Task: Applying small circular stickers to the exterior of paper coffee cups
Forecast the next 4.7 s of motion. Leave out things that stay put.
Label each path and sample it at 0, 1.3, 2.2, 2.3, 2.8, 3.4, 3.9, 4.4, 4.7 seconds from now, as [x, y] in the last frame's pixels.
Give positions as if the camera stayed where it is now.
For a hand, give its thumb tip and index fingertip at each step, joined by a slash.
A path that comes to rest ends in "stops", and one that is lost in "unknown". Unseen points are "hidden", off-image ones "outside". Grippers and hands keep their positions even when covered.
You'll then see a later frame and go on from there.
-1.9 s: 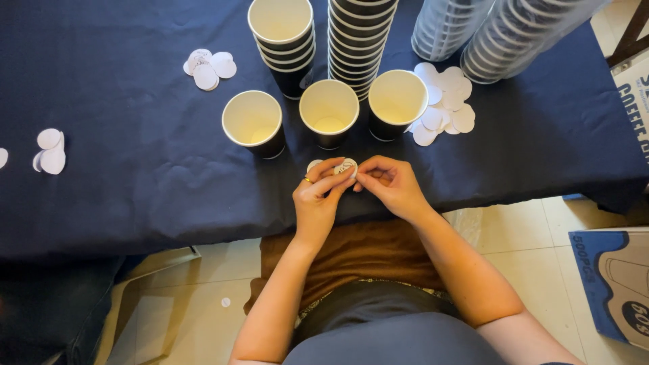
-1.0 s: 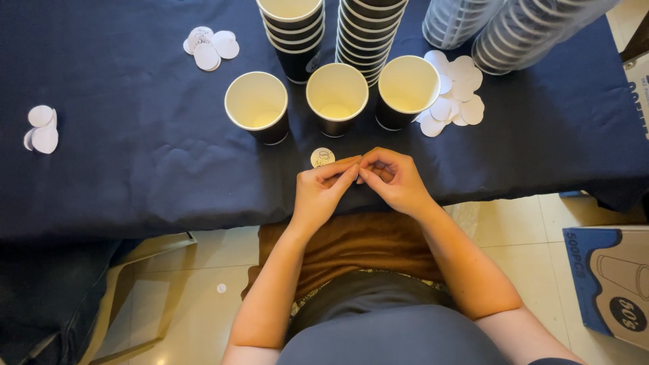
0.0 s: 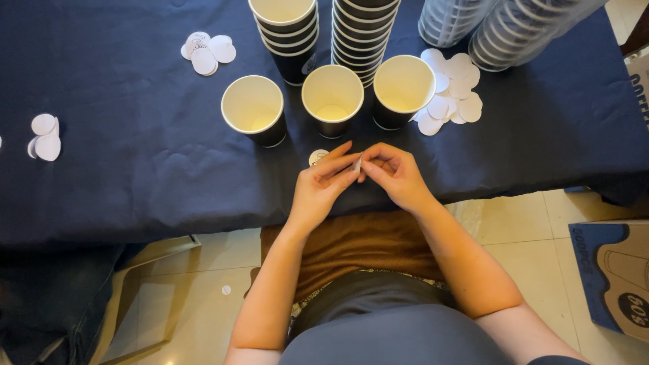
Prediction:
round white logo sticker: [357, 165] [343, 166] stops
left hand: [359, 176]/[357, 156] [351, 166]/[337, 150] [353, 170]/[345, 152] stops

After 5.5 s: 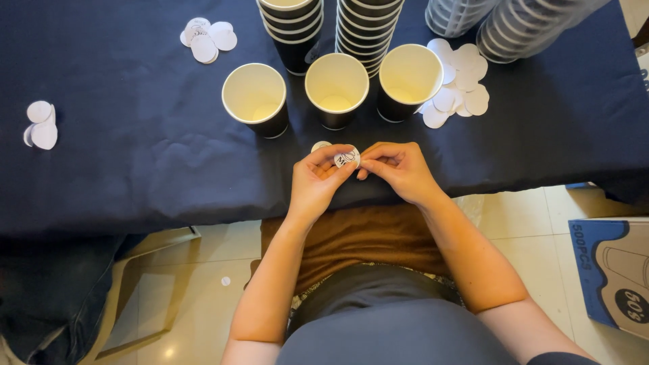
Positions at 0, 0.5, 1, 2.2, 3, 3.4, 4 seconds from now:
round white backing paper: hidden hidden hidden hidden [367, 165] [471, 97] hidden
left hand: [357, 166]/[351, 148] [358, 166]/[351, 147] [358, 166]/[351, 148] [358, 165]/[357, 172] [346, 159]/[352, 169] [341, 155]/[347, 168] [336, 163]/[345, 166]
right hand: [363, 163]/[358, 166] [362, 163]/[358, 165] [362, 163]/[357, 165] [357, 173]/[355, 175] [376, 163]/[376, 167] [477, 84]/[473, 99] [355, 169]/[355, 173]

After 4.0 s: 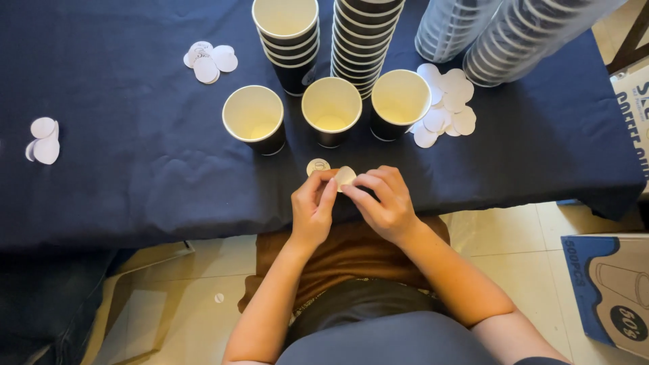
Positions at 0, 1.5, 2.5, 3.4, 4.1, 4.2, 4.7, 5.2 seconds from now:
round white logo sticker: [345, 178] [352, 167] [348, 177] [343, 182] hidden hidden hidden hidden
black paper coffee cup: [332, 112] [328, 161] [338, 166] [337, 167] outside [279, 10] stops
left hand: [330, 179]/[339, 182] [306, 160]/[309, 132] [330, 173]/[326, 141] [339, 183]/[325, 143] [310, 20]/outside [302, 40]/outside [320, 159]/[308, 151] [330, 160]/[327, 150]
right hand: [348, 185]/[348, 188] [355, 170]/[363, 161] [352, 179]/[361, 182] [349, 184]/[376, 196] [383, 164]/[393, 187] [364, 170]/[371, 185] [335, 154]/[335, 154] [341, 165]/[340, 161]

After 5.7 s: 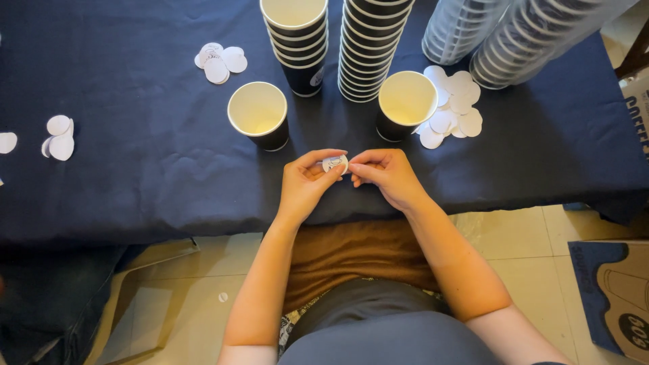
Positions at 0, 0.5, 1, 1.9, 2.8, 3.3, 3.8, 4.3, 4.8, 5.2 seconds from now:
round white logo sticker: [335, 164] [334, 163] [335, 164] [334, 164] [336, 165] [337, 165] [347, 168] [346, 166] [339, 161] [351, 191]
round white backing paper: hidden hidden hidden hidden hidden hidden hidden [367, 171] [466, 123] hidden
left hand: [347, 168]/[342, 150] [346, 168]/[343, 150] [346, 169]/[343, 152] [346, 168]/[342, 151] [347, 168]/[344, 151] [349, 170]/[345, 153] [355, 176]/[353, 160] [334, 161]/[338, 160] [325, 156]/[338, 173] [352, 173]/[350, 197]
right hand: [351, 168]/[348, 164] [352, 167]/[348, 165] [352, 169]/[349, 166] [351, 168]/[349, 166] [351, 168]/[349, 166] [353, 169]/[350, 168] [354, 170]/[352, 169] [383, 172]/[381, 169] [456, 123]/[454, 144] [354, 183]/[348, 173]

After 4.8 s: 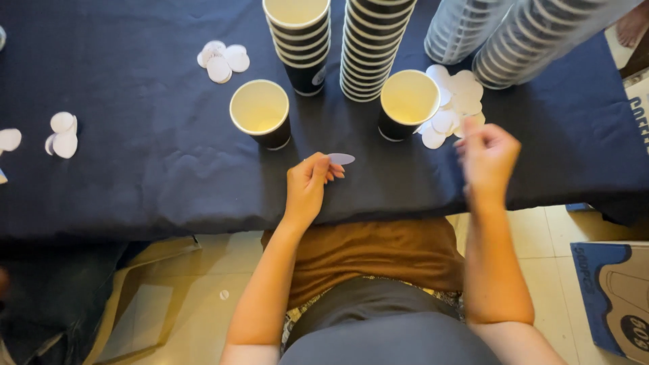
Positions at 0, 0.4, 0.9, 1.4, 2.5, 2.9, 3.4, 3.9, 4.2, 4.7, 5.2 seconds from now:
black paper coffee cup: [262, 115] [262, 115] [262, 115] [262, 115] [262, 115] [271, 115] [294, 165] [292, 150] [301, 160] [305, 147] [306, 150]
round white logo sticker: [341, 159] [353, 189] [342, 182] [342, 191] [355, 172] [351, 173] [364, 170] stops
left hand: [327, 154]/[340, 172] [354, 171]/[352, 196] [348, 171]/[350, 182] [348, 178]/[346, 177] [290, 173]/[281, 163] [302, 136]/[248, 103] [285, 166]/[305, 141] [256, 149]/[305, 136] [251, 157]/[304, 130] [304, 160]/[298, 132] [288, 154]/[296, 130]
right hand: [459, 123]/[457, 143] [356, 181]/[350, 171] [345, 179]/[350, 171] [347, 188]/[354, 183] [362, 171]/[367, 171] [354, 175]/[364, 169] [369, 168]/[377, 161] stops

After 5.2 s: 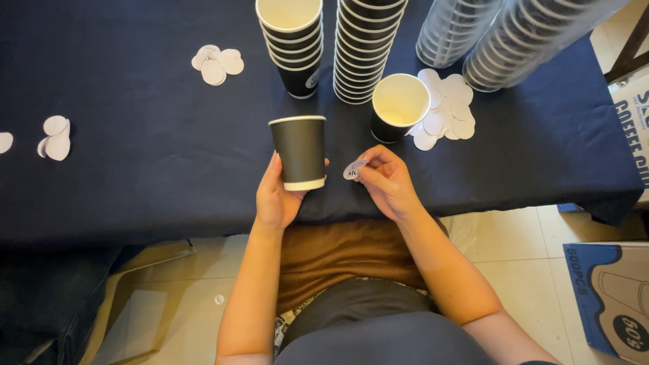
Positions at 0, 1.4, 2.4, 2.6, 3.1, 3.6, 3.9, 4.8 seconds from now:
black paper coffee cup: [299, 152] [310, 150] outside outside [286, 0] stops
black paper coffee cup: [400, 107] [400, 107] [400, 107] [400, 107] [389, 105] [375, 110] [377, 108] [378, 113]
round white logo sticker: [354, 170] [316, 162] hidden hidden hidden hidden hidden hidden
small pile of round stickers: [215, 64] [215, 64] [215, 64] [215, 64] [215, 64] [218, 58] [228, 88] [231, 103]
left hand: [281, 156]/[290, 132] [302, 166]/[289, 132] outside outside [208, 2]/outside [227, 74]/[221, 58] [228, 104]/[228, 87] [279, 147]/[286, 147]
right hand: [360, 170]/[366, 163] [323, 163]/[346, 147] [359, 175]/[368, 174] [389, 170]/[418, 164] [364, 127]/[436, 87] [363, 132]/[434, 98] [360, 146]/[437, 100] [322, 162]/[320, 153]

